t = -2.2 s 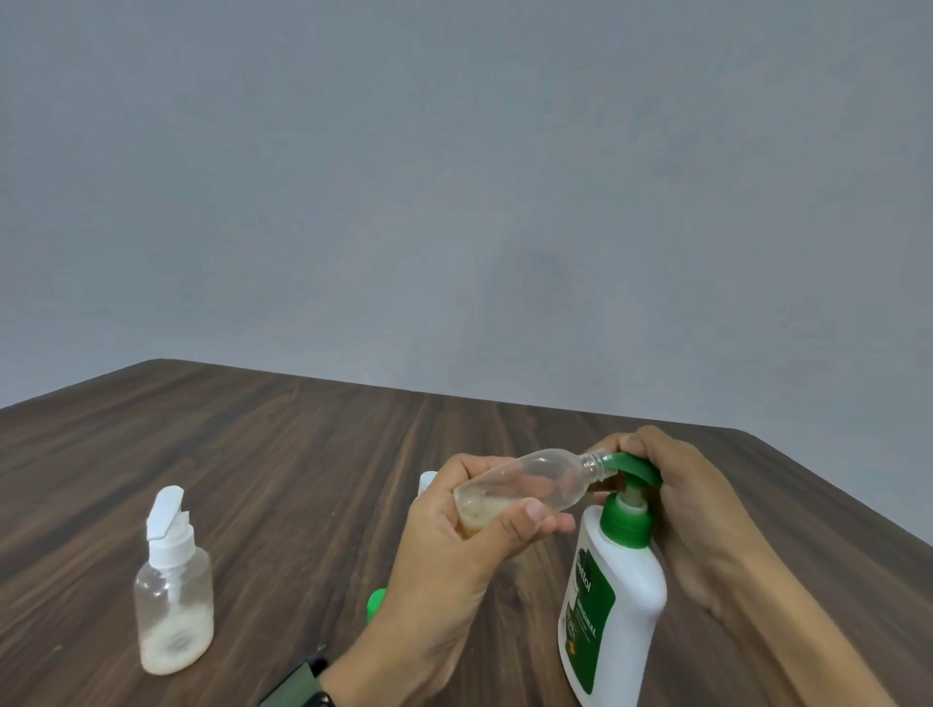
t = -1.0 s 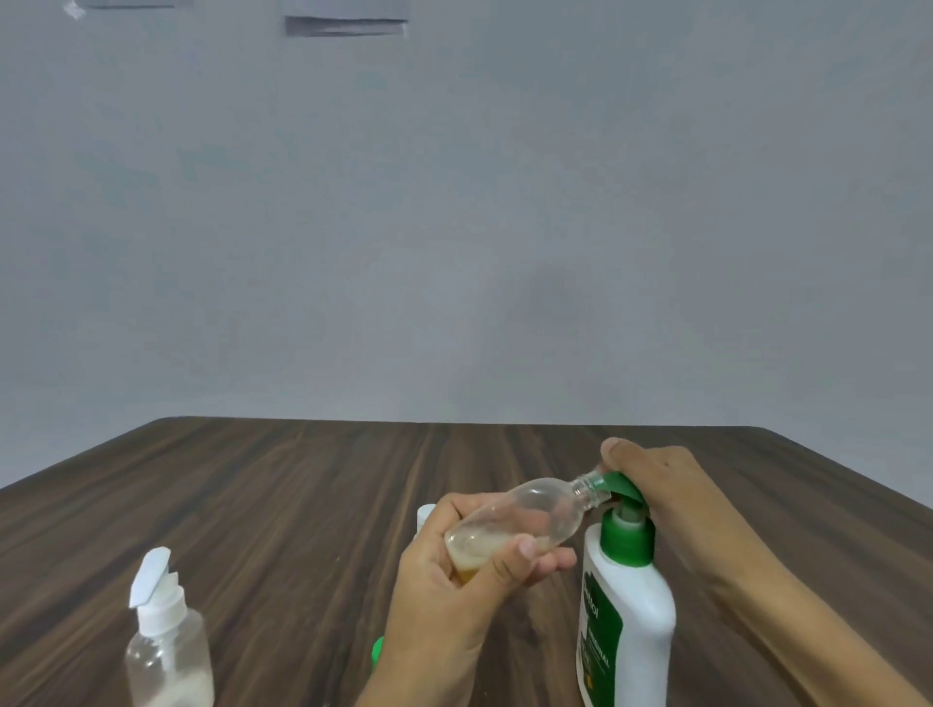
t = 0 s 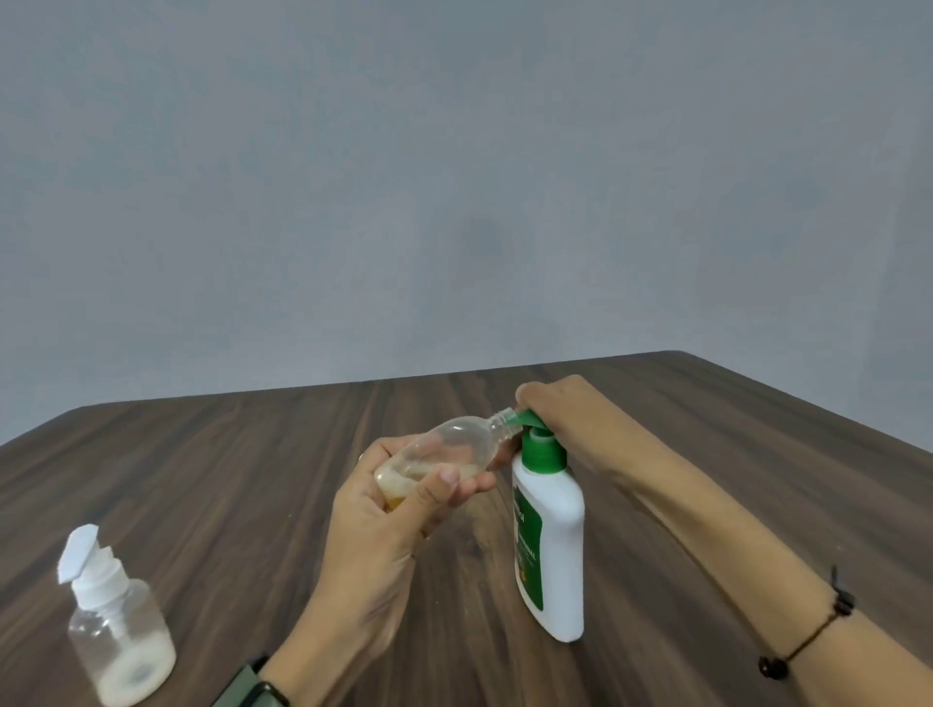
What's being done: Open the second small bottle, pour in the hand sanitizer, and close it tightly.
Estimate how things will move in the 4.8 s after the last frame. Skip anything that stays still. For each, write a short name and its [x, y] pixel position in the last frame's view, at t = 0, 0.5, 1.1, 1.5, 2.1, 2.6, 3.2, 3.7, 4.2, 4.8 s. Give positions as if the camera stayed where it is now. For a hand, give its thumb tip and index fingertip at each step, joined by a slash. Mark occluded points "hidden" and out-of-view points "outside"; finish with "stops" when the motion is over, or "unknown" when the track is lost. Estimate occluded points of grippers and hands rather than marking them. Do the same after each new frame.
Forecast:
small clear oval plastic bottle: [443, 453] [429, 463] [423, 467] [427, 489] [432, 490] [452, 453] [439, 465] [438, 487] [441, 467] [443, 461]
left hand: [466, 474]/[447, 442] [456, 486]/[436, 449] [446, 484]/[428, 452] [439, 514]/[431, 482] [447, 518]/[441, 480] [487, 481]/[462, 441] [453, 486]/[440, 450] [456, 502]/[444, 471] [460, 490]/[448, 455] [462, 490]/[451, 451]
right hand: [515, 394]/[519, 465] [499, 397]/[501, 450] [495, 396]/[492, 450] [500, 419]/[503, 476] [511, 420]/[523, 450] [513, 378]/[517, 425] [502, 388]/[533, 448] [511, 408]/[535, 459] [512, 400]/[530, 471] [513, 388]/[539, 431]

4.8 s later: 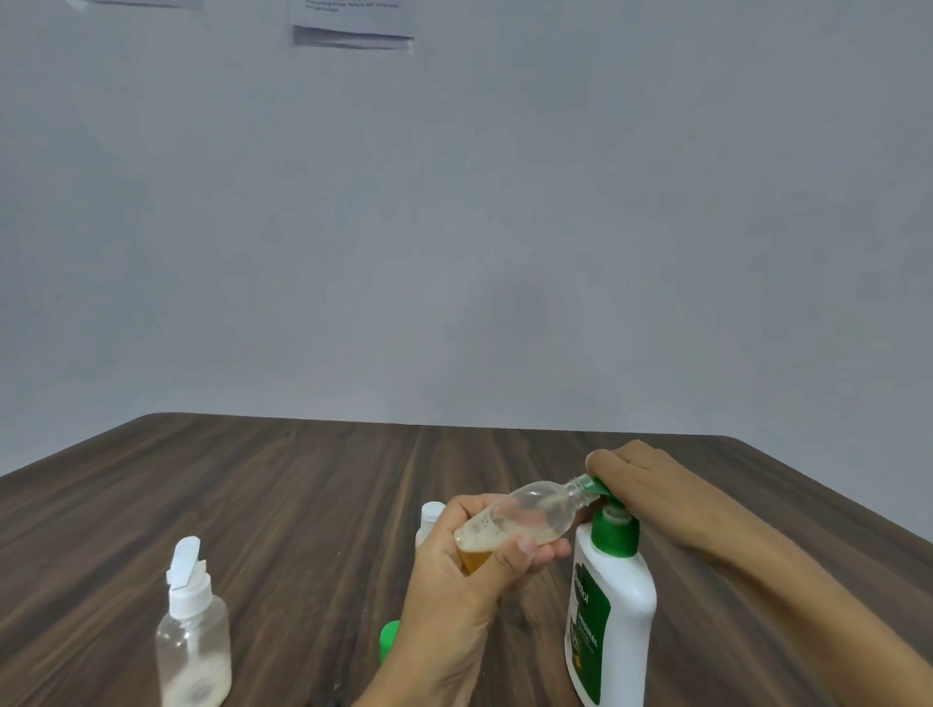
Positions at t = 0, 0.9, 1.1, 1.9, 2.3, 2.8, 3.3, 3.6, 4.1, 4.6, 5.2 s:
small clear oval plastic bottle: [520, 518] [516, 533] [510, 525] [505, 521] [515, 536] [520, 523] [520, 531] [513, 521] [512, 516] [508, 534] [520, 551]
left hand: [541, 550]/[525, 509] [525, 550]/[517, 516] [516, 549]/[510, 512] [512, 537]/[509, 504] [523, 550]/[518, 520] [529, 540]/[520, 508] [529, 543]/[519, 514] [523, 534]/[511, 504] [537, 545]/[512, 501] [537, 573]/[510, 521] [557, 602]/[526, 538]
right hand: [585, 455]/[613, 502] [586, 471]/[616, 504] [573, 459]/[606, 511] [566, 451]/[599, 491] [583, 470]/[607, 522] [583, 456]/[604, 533] [583, 459]/[618, 503] [580, 457]/[608, 494] [579, 449]/[585, 506] [577, 474]/[605, 507] [588, 486]/[617, 523]

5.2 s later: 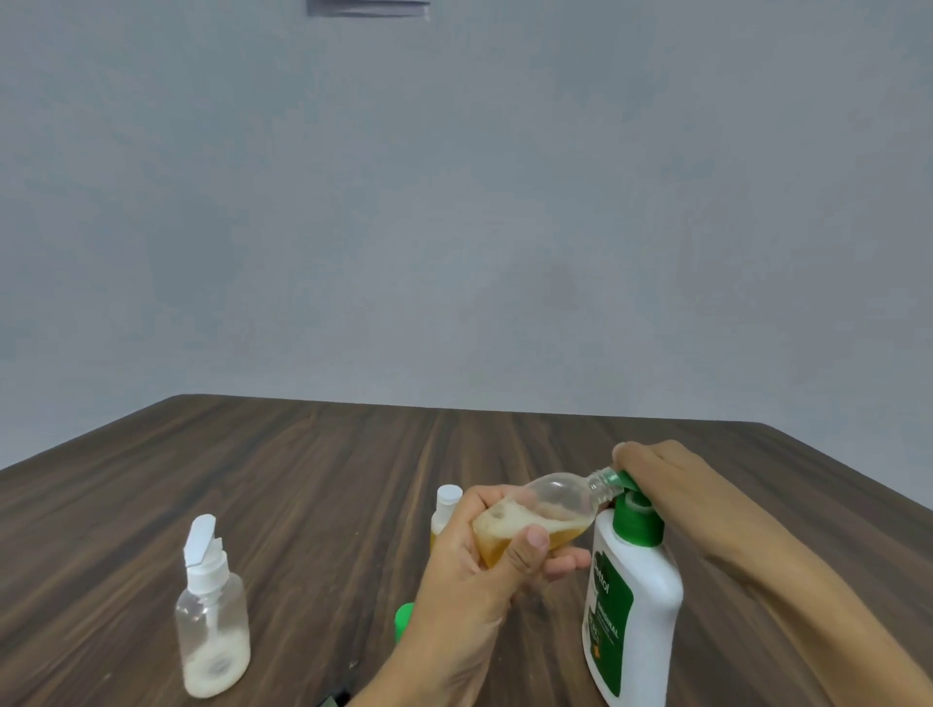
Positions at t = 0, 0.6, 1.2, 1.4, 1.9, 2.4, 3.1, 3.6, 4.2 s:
small clear oval plastic bottle: [539, 513] [533, 483] [545, 482] [530, 490] [541, 489] [527, 493] [534, 498] stops
left hand: [580, 566]/[546, 500] [572, 530]/[539, 474] [582, 522]/[546, 469] [548, 514]/[533, 476] [562, 518]/[541, 470] [548, 513]/[528, 483] [565, 522]/[536, 486] [548, 513]/[540, 479] [571, 526]/[542, 489]
right hand: [614, 449]/[644, 487] [609, 423]/[635, 460] [614, 410]/[651, 457] [603, 432]/[642, 475] [612, 414]/[653, 449] [594, 424]/[628, 461] [604, 430]/[637, 470] [603, 416]/[638, 456] [606, 423]/[652, 458]

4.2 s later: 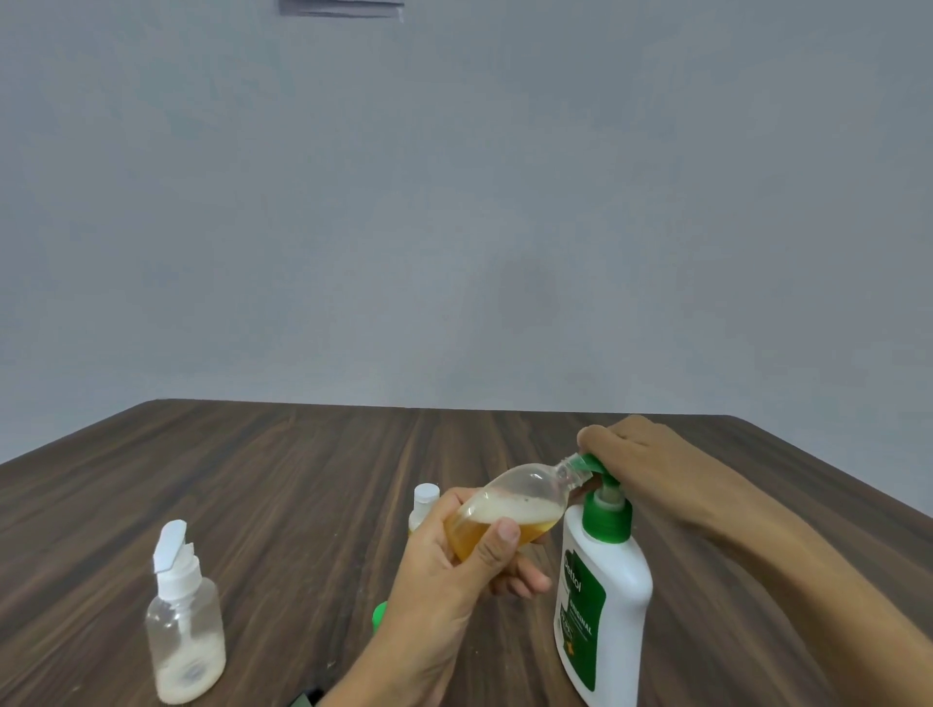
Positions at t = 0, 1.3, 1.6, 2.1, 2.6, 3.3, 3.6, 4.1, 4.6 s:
left hand: [539, 535]/[517, 498] [521, 516]/[509, 495] [535, 525]/[519, 495] [537, 532]/[512, 496] [523, 547]/[515, 514] [527, 542]/[524, 512] [521, 536]/[518, 505] [527, 540]/[525, 518] [524, 533]/[525, 507]
right hand: [578, 432]/[620, 466] [575, 431]/[605, 466] [580, 430]/[610, 469] [575, 436]/[607, 466] [583, 458]/[616, 482] [587, 455]/[621, 486] [574, 434]/[614, 464] [583, 456]/[610, 485] [579, 443]/[606, 475]

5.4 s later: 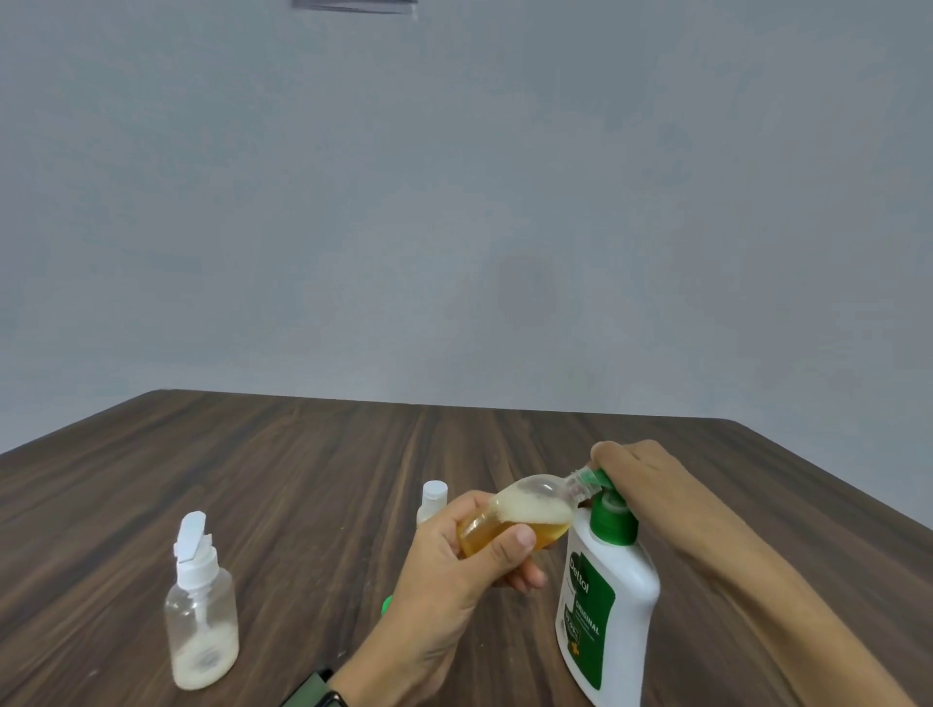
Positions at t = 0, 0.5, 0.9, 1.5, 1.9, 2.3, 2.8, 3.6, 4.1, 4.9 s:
right hand: [590, 454]/[617, 487] [592, 445]/[619, 479] [588, 431]/[627, 465] [589, 432]/[602, 473] [607, 458]/[618, 484] [588, 435]/[612, 468] [584, 440]/[586, 476] [584, 432]/[622, 463] [585, 442]/[606, 477] [582, 431]/[613, 468]

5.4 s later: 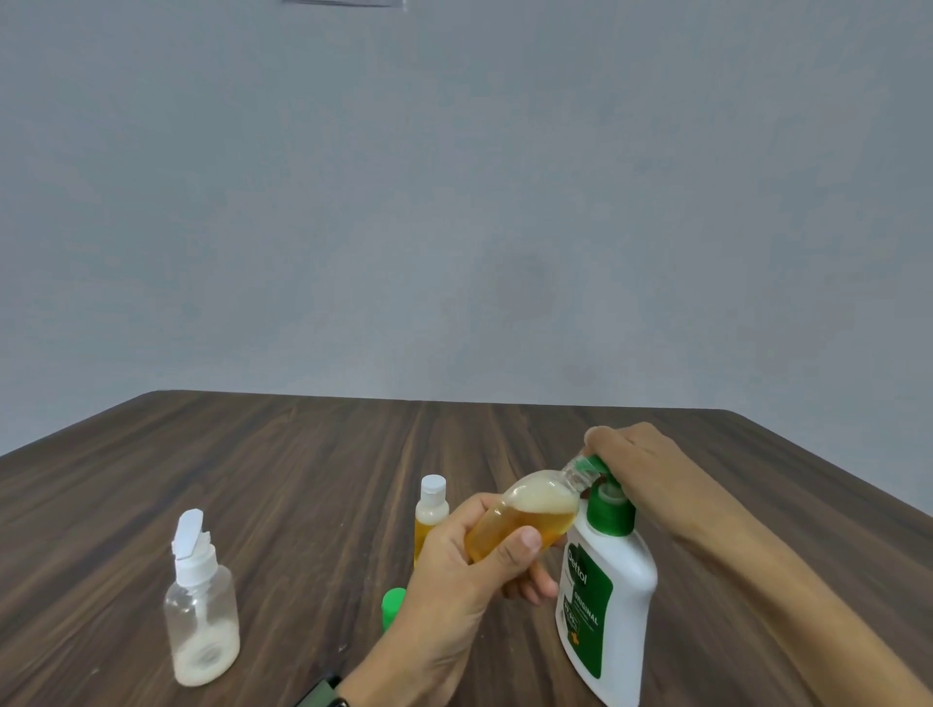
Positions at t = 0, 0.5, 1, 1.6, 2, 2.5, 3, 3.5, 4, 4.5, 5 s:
left hand: [547, 540]/[540, 510] [546, 545]/[539, 519] [556, 542]/[552, 513] [555, 539]/[548, 508] [549, 540]/[545, 508] [551, 542]/[550, 513] [552, 542]/[553, 511] [554, 544]/[557, 515] [562, 554]/[554, 518] [561, 568]/[555, 520] [534, 524]/[545, 505]
right hand: [586, 437]/[600, 475] [585, 445]/[596, 486] [593, 440]/[615, 478] [592, 437]/[606, 486] [582, 432]/[603, 470] [585, 437]/[596, 477] [586, 440]/[588, 482] [587, 446]/[582, 485] [585, 443]/[593, 491] [584, 439]/[586, 480] [585, 405]/[580, 471]

